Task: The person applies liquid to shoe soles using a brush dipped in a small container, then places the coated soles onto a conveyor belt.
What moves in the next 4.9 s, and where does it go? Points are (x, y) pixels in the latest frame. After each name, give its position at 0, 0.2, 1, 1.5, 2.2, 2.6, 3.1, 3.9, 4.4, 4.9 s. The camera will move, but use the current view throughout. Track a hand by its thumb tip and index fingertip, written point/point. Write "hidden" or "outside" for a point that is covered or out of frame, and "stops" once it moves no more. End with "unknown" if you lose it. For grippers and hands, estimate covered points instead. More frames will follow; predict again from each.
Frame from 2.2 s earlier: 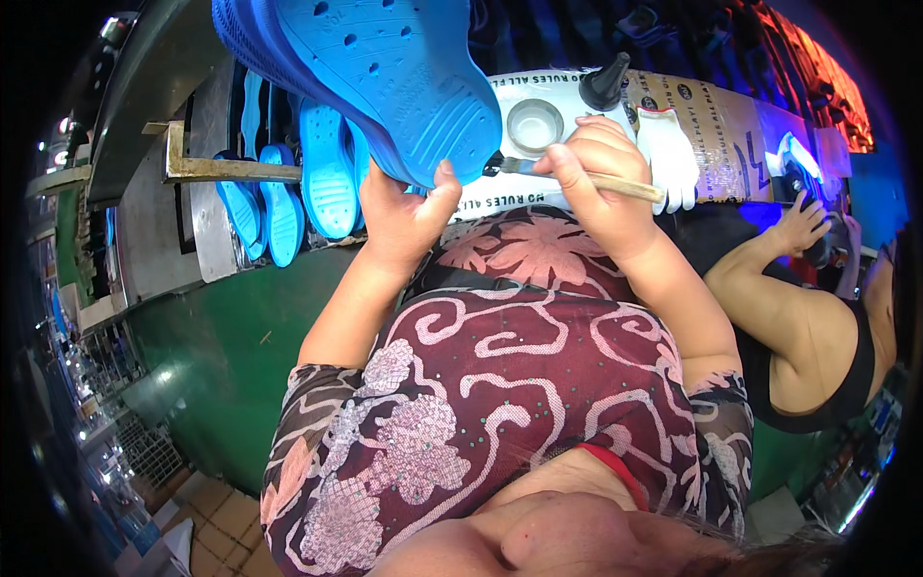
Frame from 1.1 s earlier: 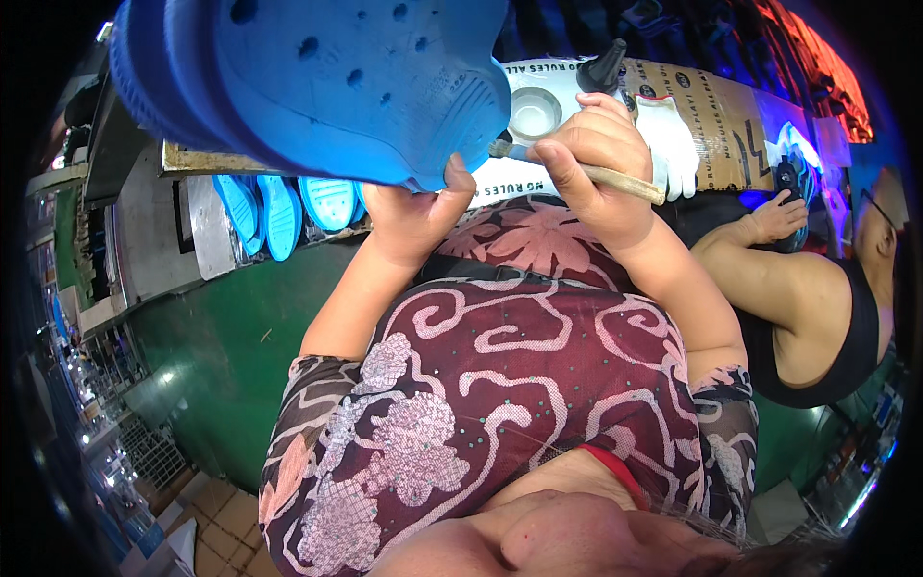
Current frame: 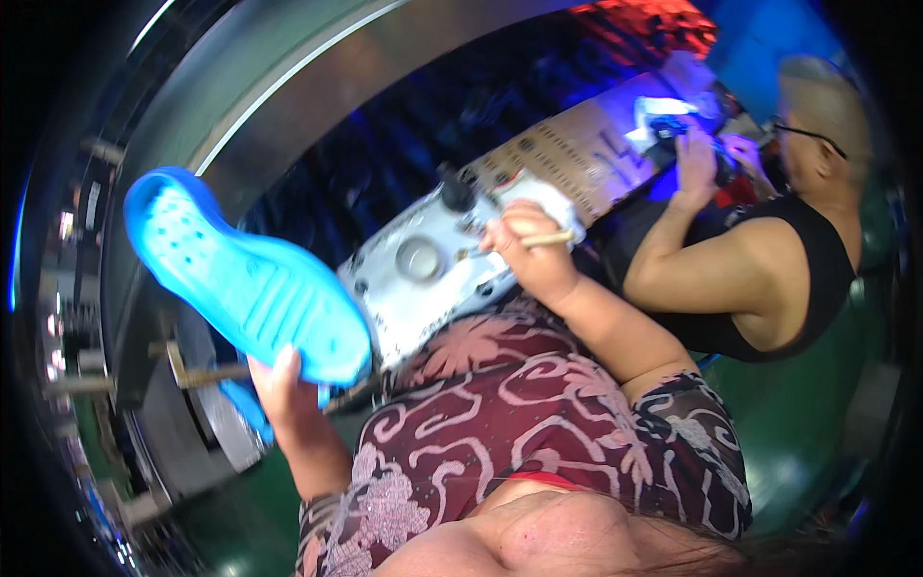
wooden-handled brush: (519, 242) (538, 252) (504, 247) (465, 235) (415, 255) (382, 296) (381, 296) (388, 304) (383, 303) (393, 297)
blue shoe sole: (245, 286) (400, 221) hidden hidden hidden hidden hidden hidden hidden hidden
blue shoe sole: hidden hidden (299, 334) (299, 309) (261, 298) (245, 273) (242, 276) (226, 297) (226, 308) (219, 309)
left hand: (295, 350)/(281, 300) (362, 341)/(390, 253) (294, 268)/(285, 252) (306, 345)/(293, 338) (308, 331)/(303, 311) (317, 309)/(291, 288) (322, 312)/(292, 294) (321, 317)/(296, 302) (325, 314)/(288, 301) (317, 313)/(278, 295)
right hand: (490, 228)/(495, 244) (515, 235)/(517, 253) (491, 229)/(483, 247) (451, 212)/(450, 236) (398, 234)/(400, 258) (354, 289)/(370, 296) (352, 288)/(369, 297) (359, 304)/(375, 305) (357, 300)/(372, 305) (364, 286)/(379, 298)

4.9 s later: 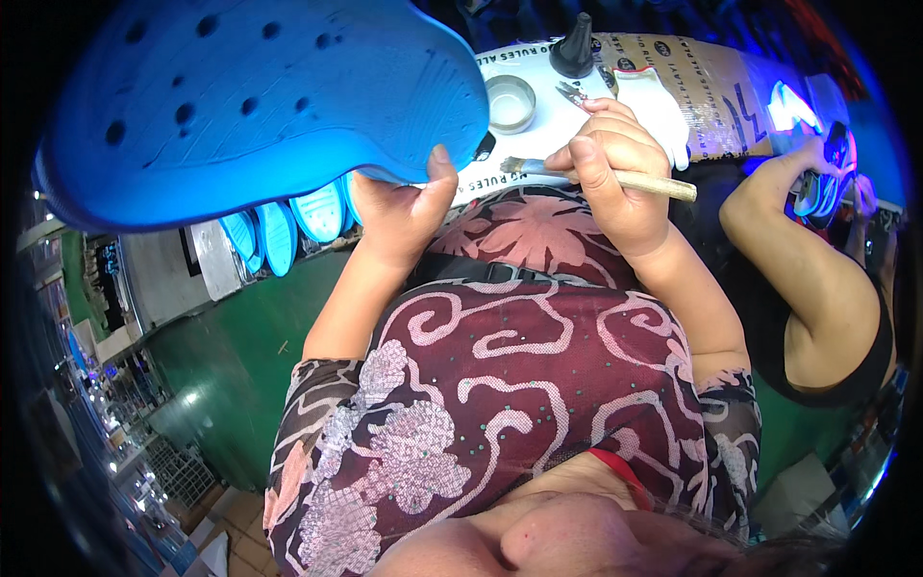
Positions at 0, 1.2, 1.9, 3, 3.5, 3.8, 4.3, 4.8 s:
wooden-handled brush: (598, 176) (655, 169) (631, 131) (545, 161) (529, 173) (544, 175) (536, 181) (539, 184)
blue shoe sole: (319, 211) hidden (290, 149) (251, 109) (266, 93) (280, 87) (275, 83) (259, 84)
right hand: (568, 145)/(565, 167) (658, 145)/(633, 157) (644, 100)/(614, 121) (506, 125)/(506, 151) (491, 147)/(502, 165) (515, 143)/(517, 164) (495, 160)/(510, 171) (494, 158)/(508, 174)

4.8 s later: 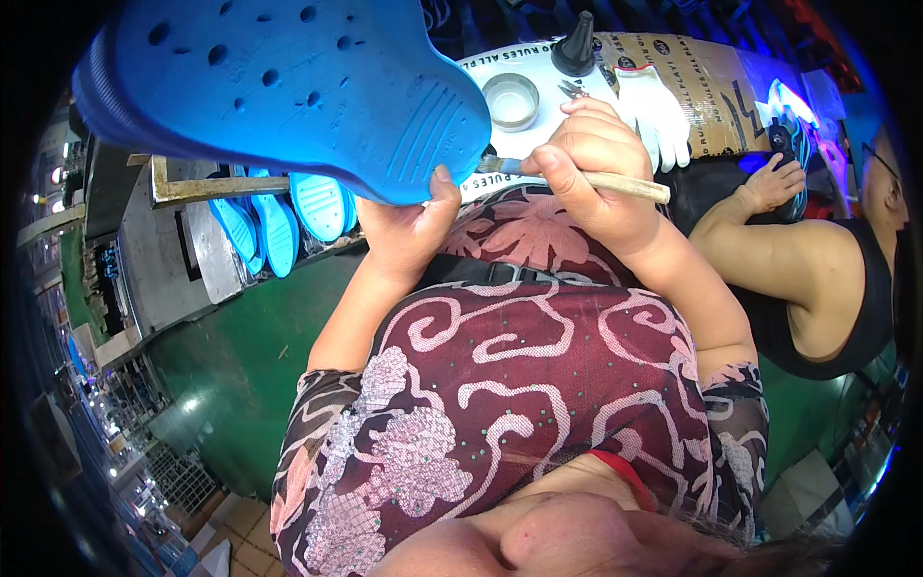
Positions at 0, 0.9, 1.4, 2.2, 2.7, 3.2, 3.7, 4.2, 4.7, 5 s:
wooden-handled brush: (574, 176) (588, 172) (593, 174) (605, 179) (619, 170) (610, 169) (597, 182) (619, 176) stops
blue shoe sole: (300, 87) (308, 94) (305, 94) (301, 91) (320, 70) (326, 78) (330, 82) (329, 78) (367, 73) (367, 76)
left hand: (442, 175)/(421, 141) (451, 170)/(426, 135) (451, 168)/(430, 136) (449, 170)/(430, 139) (449, 168)/(431, 135) (451, 170)/(434, 134) (450, 174)/(439, 143) (449, 172)/(426, 134) (468, 181)/(458, 150) (469, 182)/(461, 153)
right hand: (537, 154)/(545, 169) (568, 141)/(557, 166) (567, 147)/(563, 168) (580, 146)/(576, 171) (608, 133)/(590, 158) (587, 135)/(579, 156) (569, 154)/(570, 173) (598, 141)/(591, 163) (598, 139)/(591, 165) (601, 138)/(582, 163)

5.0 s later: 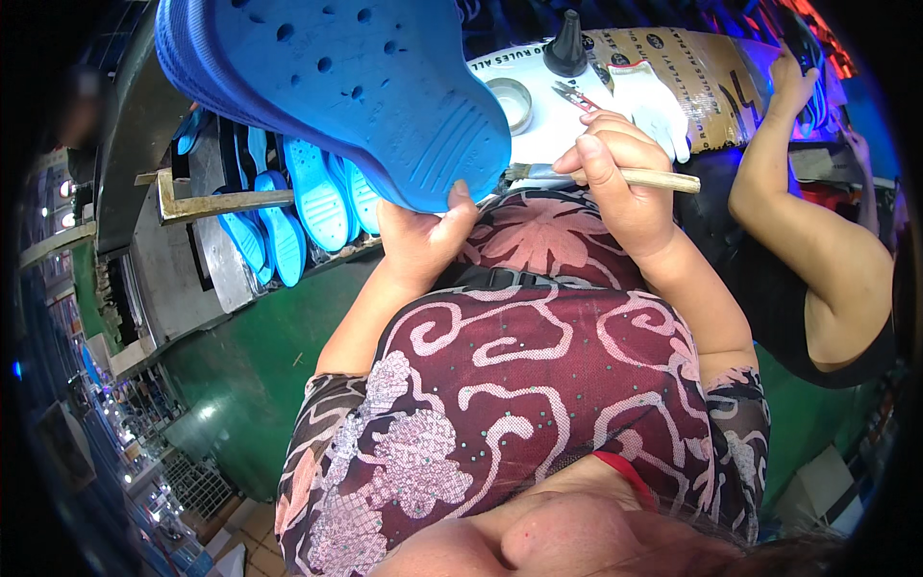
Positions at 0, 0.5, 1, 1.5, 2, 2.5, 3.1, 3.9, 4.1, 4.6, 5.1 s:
wooden-handled brush: (601, 175) (612, 168) (649, 149) (643, 145) (643, 147) (661, 159) (658, 165) (565, 137) (540, 128) (482, 105) (498, 98)
blue shoe sole: (352, 95) (354, 84) (351, 98) (333, 103) (322, 106) (238, 46) hidden hidden hidden hidden hidden
blue shoe sole: hidden hidden (339, 212) (339, 212) (339, 212) (339, 212) (339, 212) (339, 212) (287, 159) (290, 162) (239, 168)
left hand: (461, 189)/(451, 162) (460, 186)/(451, 161) (419, 176)/(398, 133) (426, 175)/(399, 142) (447, 167)/(421, 135) (331, 162)/(318, 105) unknown
right hand: (586, 140)/(571, 166) (602, 130)/(583, 159) (669, 113)/(632, 136) (663, 107)/(628, 131) (659, 107)/(624, 132) (642, 132)/(610, 151) (655, 139)/(639, 155) (569, 99)/(553, 126) (530, 93)/(519, 116) (464, 102)/(474, 102) (488, 73)/(482, 92)

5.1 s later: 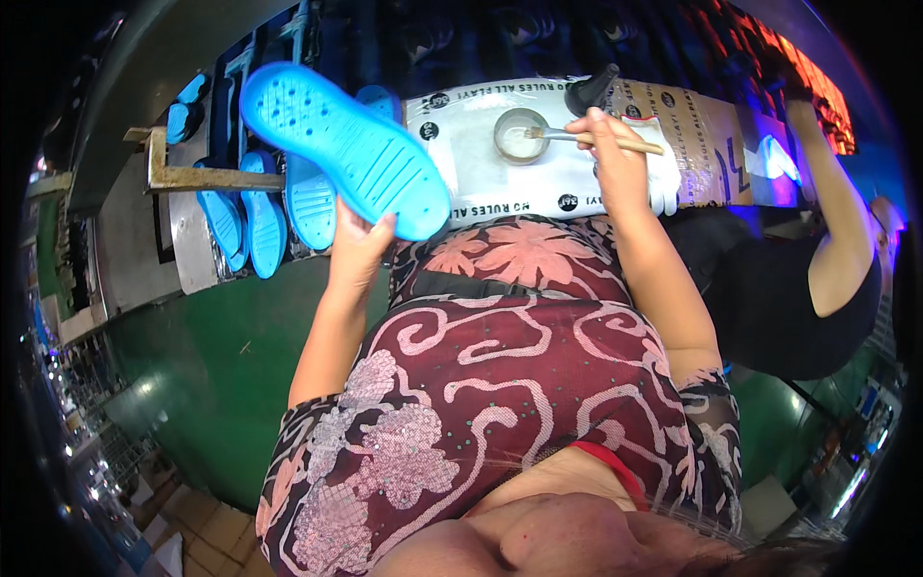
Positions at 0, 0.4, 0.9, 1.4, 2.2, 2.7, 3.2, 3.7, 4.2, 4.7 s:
wooden-handled brush: (591, 138) (573, 203) (573, 201) (560, 206) (585, 209) (652, 220) (653, 212) (580, 168) (549, 151) (449, 172)
blue shoe sole: (349, 150) (364, 112) (374, 118) (365, 126) (427, 161) (692, 91) hidden hidden hidden hidden
blue shoe sole: (309, 199) (309, 199) (309, 199) (309, 199) (309, 199) (309, 199) (309, 199) (309, 199) (165, 198) (191, 115)
left hand: (392, 210)/(369, 172) (445, 181)/(395, 135) (455, 186)/(415, 145) (461, 187)/(437, 162) (459, 189)/(453, 157) (475, 198)/(510, 105) unknown
right hand: (592, 113)/(570, 127) (557, 182)/(552, 192) (550, 179)/(554, 193) (535, 192)/(546, 196) (545, 181)/(561, 194) (647, 194)/(638, 211) (655, 190)/(643, 203) (569, 143)/(554, 162) (547, 117)/(529, 144) (411, 130)/(420, 165)

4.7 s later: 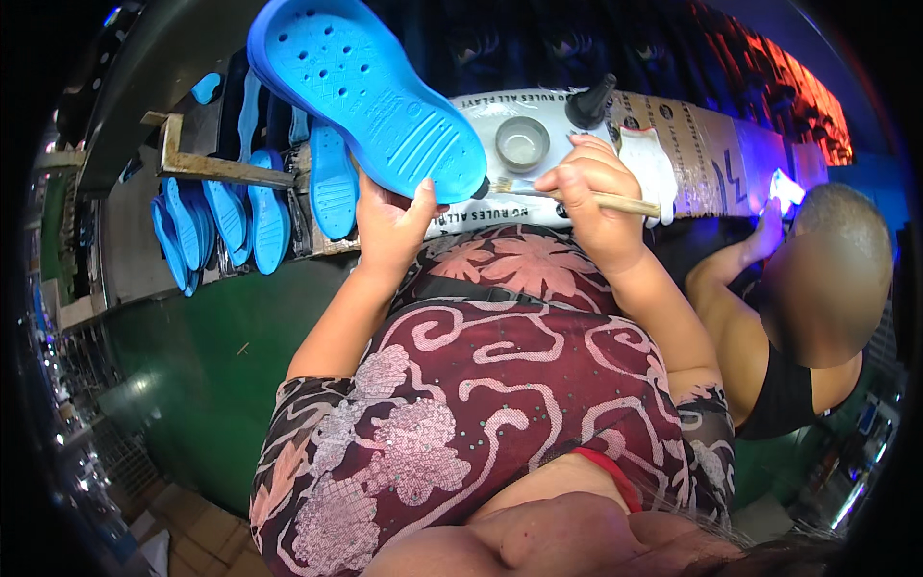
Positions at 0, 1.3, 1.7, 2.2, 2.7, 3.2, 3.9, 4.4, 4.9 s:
wooden-handled brush: (577, 196) (579, 210) (578, 206) (601, 216) (647, 232) (661, 256) (607, 227) (503, 137) (514, 132)
blue shoe sole: (368, 104) (371, 106) (364, 101) (381, 86) (529, 5) hidden hidden hidden hidden
blue shoe sole: hidden hidden hidden hidden hidden hidden (342, 164) (340, 189) (311, 174)
left hand: (429, 181)/(402, 148) (461, 185)/(420, 144) (464, 179)/(419, 136) (467, 168)/(414, 121) (477, 178)/(475, 106) unknown
right hand: (560, 167)/(554, 187) (563, 189)/(561, 202) (565, 181)/(558, 200) (590, 190)/(584, 205) (648, 209)/(634, 219) (665, 234)/(650, 245) (614, 201)/(588, 218) (490, 123)/(493, 128) (492, 121)/(498, 128)

